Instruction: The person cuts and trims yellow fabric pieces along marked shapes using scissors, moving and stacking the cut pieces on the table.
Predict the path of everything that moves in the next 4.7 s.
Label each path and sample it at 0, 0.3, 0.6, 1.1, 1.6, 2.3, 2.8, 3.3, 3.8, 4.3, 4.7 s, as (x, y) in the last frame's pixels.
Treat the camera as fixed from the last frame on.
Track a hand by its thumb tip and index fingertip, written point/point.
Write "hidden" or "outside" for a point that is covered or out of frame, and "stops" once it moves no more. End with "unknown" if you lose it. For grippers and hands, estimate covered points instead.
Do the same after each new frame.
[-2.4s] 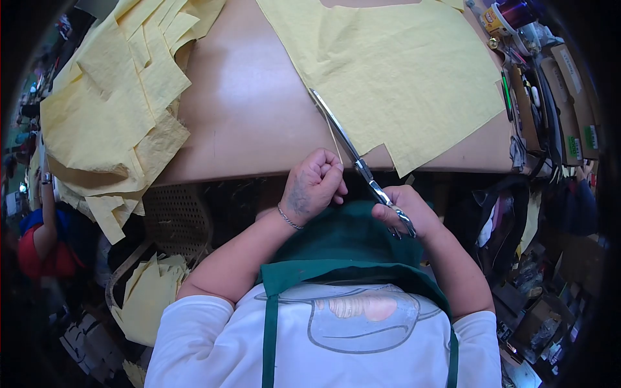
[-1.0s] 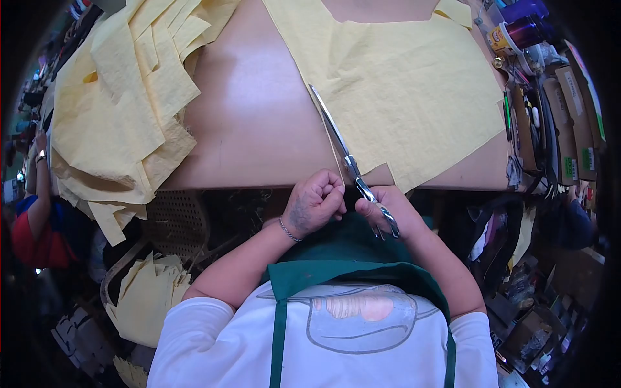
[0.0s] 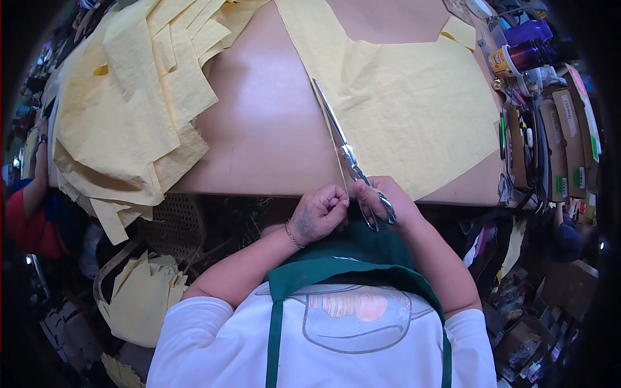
large metal scissors: (349, 155) (349, 156) (344, 143) (338, 131) (331, 118) (326, 101) (323, 96) (311, 78) (306, 70) (300, 63) (297, 60)
yellow fabric piece: (403, 105) (404, 106) (404, 103) (405, 101) (405, 101) (403, 99) (403, 98) (400, 95) stops
right hand: (351, 184)/(360, 206) (348, 183)/(360, 207) (348, 164)/(360, 195) (341, 152)/(359, 184) (334, 136)/(348, 170) (325, 119)/(344, 151) (321, 112)/(347, 148) (311, 87)/(335, 127) (306, 81)/(330, 116) (300, 71)/(323, 107) (292, 69)/(320, 103)

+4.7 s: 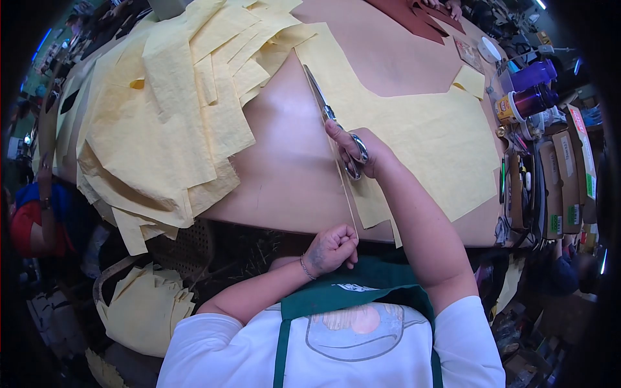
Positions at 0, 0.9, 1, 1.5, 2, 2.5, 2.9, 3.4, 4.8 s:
large metal scissors: (329, 113) (350, 133) (386, 176) (486, 176) (481, 171) (481, 179) (499, 220) (476, 180) (359, 152)
yellow fabric piece: (411, 142) (410, 144) (404, 154) (404, 154) (404, 154) (404, 154) (412, 189) (399, 178) (421, 175)
left hand: (355, 241)/(355, 244) (353, 239)/(353, 242) (354, 237)/(353, 241) (342, 200)/(340, 188) (348, 203)/(345, 176) (351, 211)/(348, 197) (373, 134)/(360, 114) (376, 96)/(357, 72) (333, 89)/(326, 92)
right hand: (325, 123)/(344, 154) (348, 159)/(360, 181) (389, 221)/(398, 215) (472, 196)/(485, 198) (468, 189)/(482, 192) (478, 204)/(482, 202) (487, 242)/(498, 242) (466, 198)/(485, 193) (362, 170)/(361, 200)

